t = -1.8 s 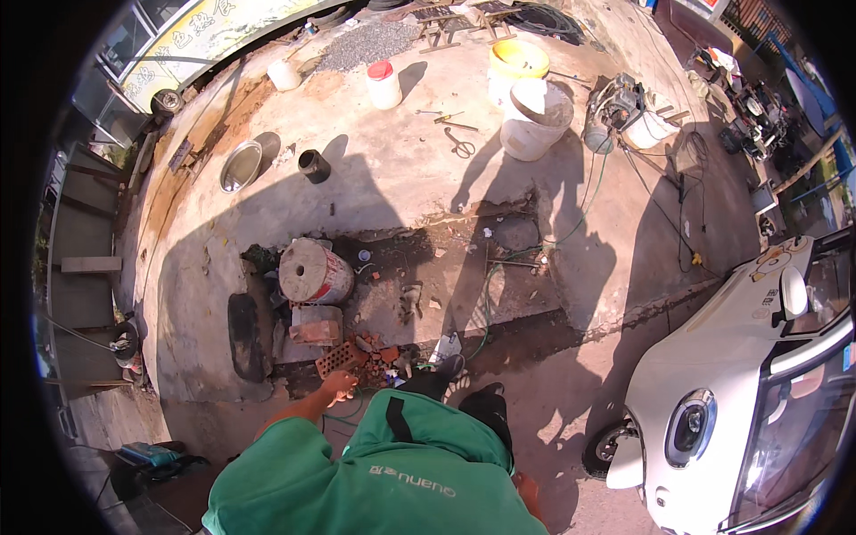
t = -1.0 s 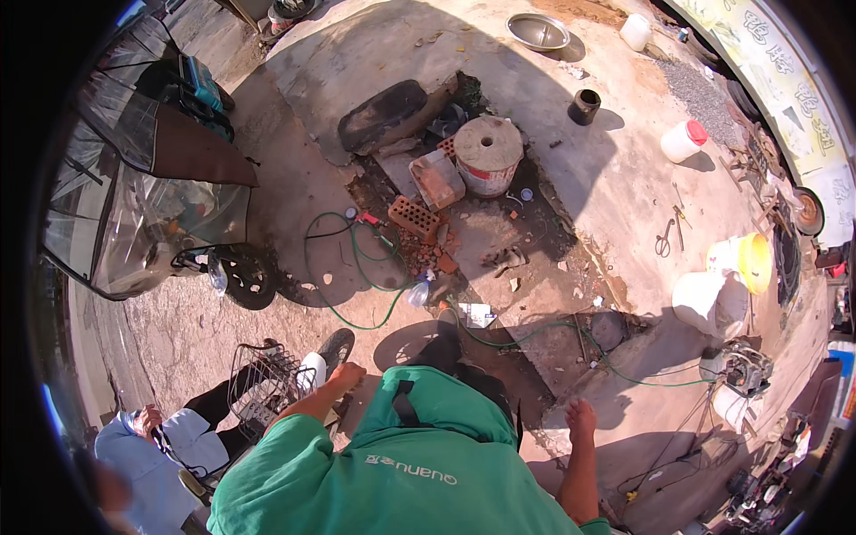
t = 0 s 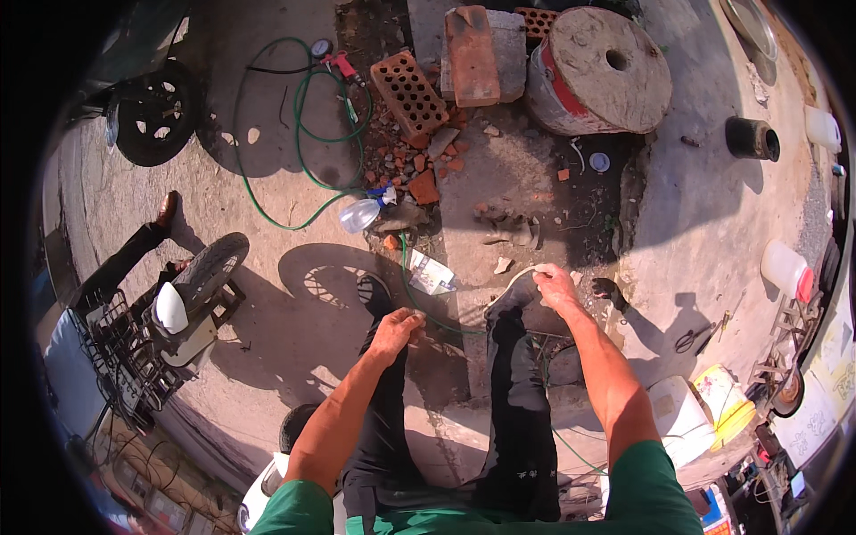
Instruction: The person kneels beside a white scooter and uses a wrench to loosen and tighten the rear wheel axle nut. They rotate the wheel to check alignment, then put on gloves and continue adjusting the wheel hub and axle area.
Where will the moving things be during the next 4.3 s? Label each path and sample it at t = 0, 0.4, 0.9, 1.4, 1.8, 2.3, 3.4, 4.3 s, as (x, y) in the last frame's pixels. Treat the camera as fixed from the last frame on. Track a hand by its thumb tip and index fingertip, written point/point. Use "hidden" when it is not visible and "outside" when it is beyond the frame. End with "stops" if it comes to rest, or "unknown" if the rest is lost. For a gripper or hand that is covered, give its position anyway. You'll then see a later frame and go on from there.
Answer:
clear spray bottle with blue nozzle: (361, 213) (361, 213) (359, 210) (425, 216) (506, 145) (519, 146) stops
grey work glove: (508, 226) (508, 226) (445, 303) (418, 344) (428, 336) (457, 348) (419, 496) hidden
grey work glove: (401, 218) (401, 218) (415, 220) (442, 218) (523, 157) (473, 217) (390, 503) hidden
left hand: (419, 316)/(422, 318) (403, 217)/(408, 226) (391, 229)/(390, 218) (425, 238)/(417, 231) (519, 168)/(509, 162) (461, 218)/(472, 208) outside/(387, 502) (438, 513)/(413, 459)
right hand: (533, 275)/(536, 270) (526, 232)/(533, 216) (464, 336)/(475, 327) (428, 363)/(439, 359) (435, 355)/(447, 351) (463, 348)/(474, 330) (378, 497)/(432, 492) (448, 533)/(491, 506)

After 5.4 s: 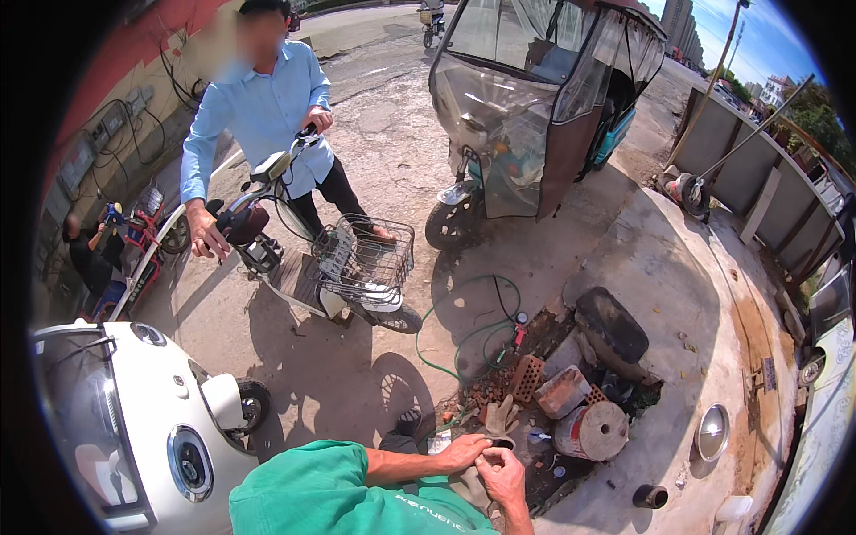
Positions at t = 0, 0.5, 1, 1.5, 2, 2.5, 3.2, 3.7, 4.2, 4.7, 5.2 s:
left hand: (490, 442)/(491, 446) (495, 467)/(487, 461) (504, 473)/(501, 465) (507, 487)/(505, 477) (511, 495)/(504, 483) (598, 524)/(582, 520) outside outside outside outside outside
right hand: (478, 458)/(487, 453) (506, 463)/(505, 458) (521, 444)/(524, 434) (548, 440)/(548, 421) (577, 429)/(563, 411) outside/(571, 520) outside outside outside outside outside

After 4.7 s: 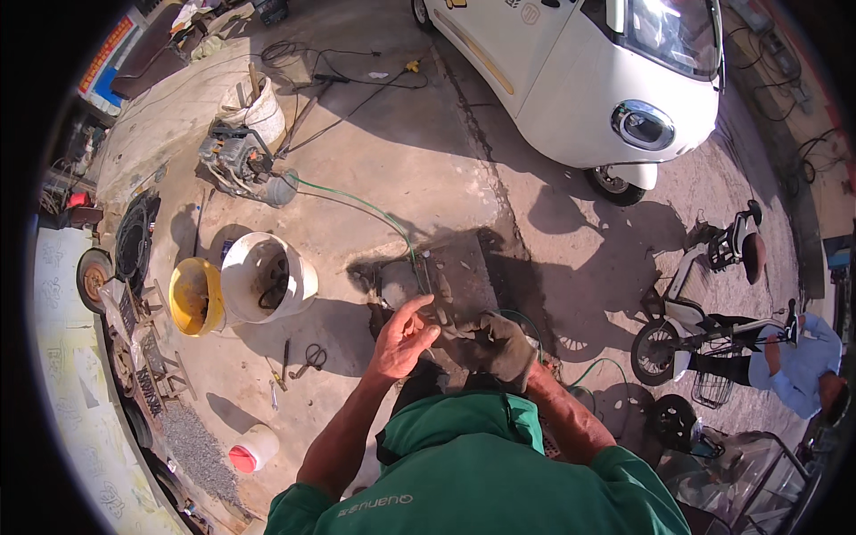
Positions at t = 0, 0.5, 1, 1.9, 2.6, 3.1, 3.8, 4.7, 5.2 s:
left hand: (427, 329)/(425, 308) (457, 312)/(457, 295) (523, 372)/(525, 364) (449, 307)/(449, 298) (365, 251)/(371, 250) (373, 187)/(379, 173) (343, 194)/(377, 172) (367, 226)/(390, 217) (371, 228)/(364, 206)
right hand: (462, 346)/(460, 329) (508, 360)/(503, 353) (536, 370)/(531, 357) (467, 310)/(470, 311) (392, 285)/(396, 283) (391, 268)/(410, 266) (393, 273)/(408, 270) (400, 302)/(413, 290) (386, 296)/(406, 290)

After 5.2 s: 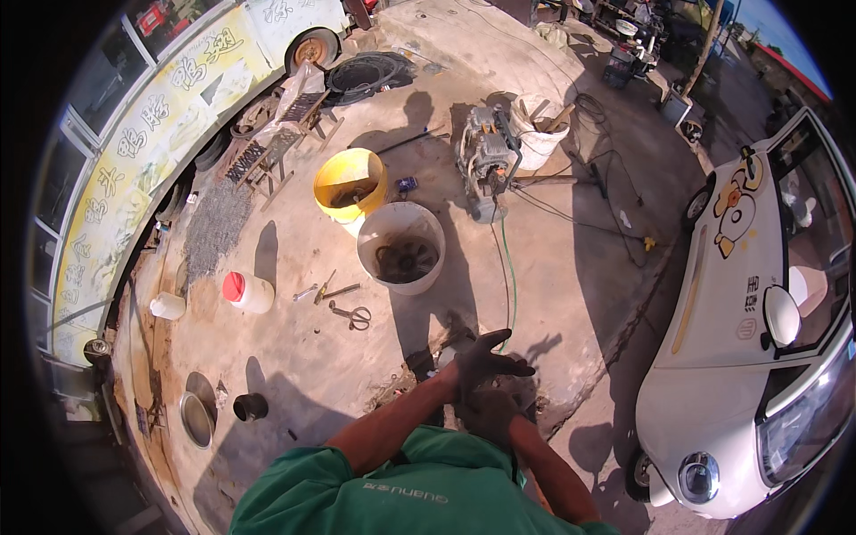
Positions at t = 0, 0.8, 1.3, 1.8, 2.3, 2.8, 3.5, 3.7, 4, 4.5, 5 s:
left hand: (505, 366)/(520, 344) (494, 348)/(503, 333) (477, 350)/(485, 336) (476, 318)/(488, 309) (474, 284)/(511, 284) (499, 267)/(516, 281) (468, 236)/(484, 246) (477, 229)/(491, 233) (508, 201)/(519, 213) (547, 171)/(554, 187) (536, 134)/(538, 142)
right hand: (456, 405)/(468, 410) (433, 412)/(447, 415) (418, 416)/(430, 417) (449, 412)/(457, 412) (491, 403)/(500, 400) (510, 352)/(515, 357) (604, 230)/(604, 241) (618, 217)/(617, 229) (614, 171)/(614, 182) (584, 112)/(583, 120) (552, 109)/(555, 106)

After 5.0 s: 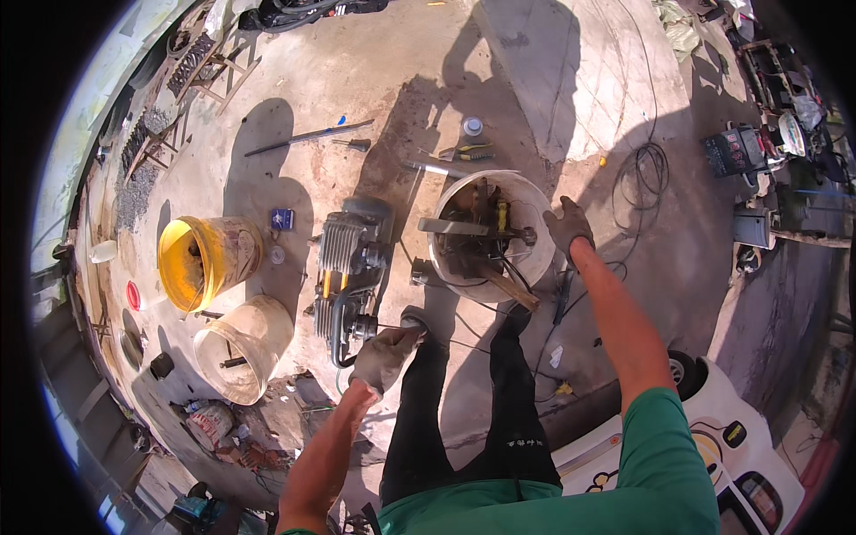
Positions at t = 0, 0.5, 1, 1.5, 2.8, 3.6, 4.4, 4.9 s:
flat metal bar: (453, 227) (469, 239) (468, 263) (467, 283) (397, 281) stops
left hand: (413, 334)/(418, 333) (481, 222)/(481, 210) (452, 250)/(448, 249) (470, 290)/(462, 282) (409, 295)/(415, 293) (461, 225)/(452, 224) (465, 245)/(460, 244) (476, 304)/(477, 311)
right hand: (547, 210)/(564, 196) (535, 200)/(538, 187) stops

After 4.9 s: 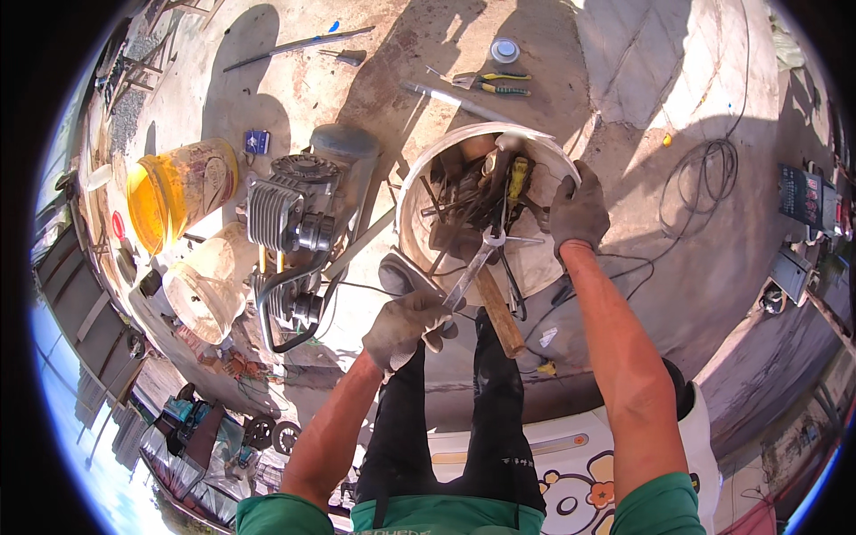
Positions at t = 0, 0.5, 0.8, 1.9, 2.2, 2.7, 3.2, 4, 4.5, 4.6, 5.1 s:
silver open-end wrench: (465, 278) (461, 281) (455, 355) (319, 497) (315, 522) (331, 492) (384, 462) (303, 443) (297, 437) (297, 441) (298, 456)
white bucket of tools: (488, 214) (490, 215) (498, 212) (436, 289) hidden hidden hidden hidden hidden hidden hidden
left hand: (445, 310)/(448, 313) (438, 324)/(445, 328) (442, 394)/(459, 383) (343, 512)/(339, 506) (319, 528)/(315, 518) (329, 494)/(331, 485) (384, 462)/(386, 457) (303, 447)/(304, 441) (297, 440)/(298, 437) (296, 443)/(297, 440) (299, 460)/(299, 456)
right hand: (570, 179)/(579, 164) (576, 178)/(587, 165) (579, 174)/(589, 162) (446, 335)/(455, 331) (318, 378)/(332, 366) (266, 376)/(277, 367) (240, 406)/(247, 399) (198, 374)/(201, 368) (213, 399)/(217, 395) (216, 401)/(219, 398) (220, 417)/(223, 412)

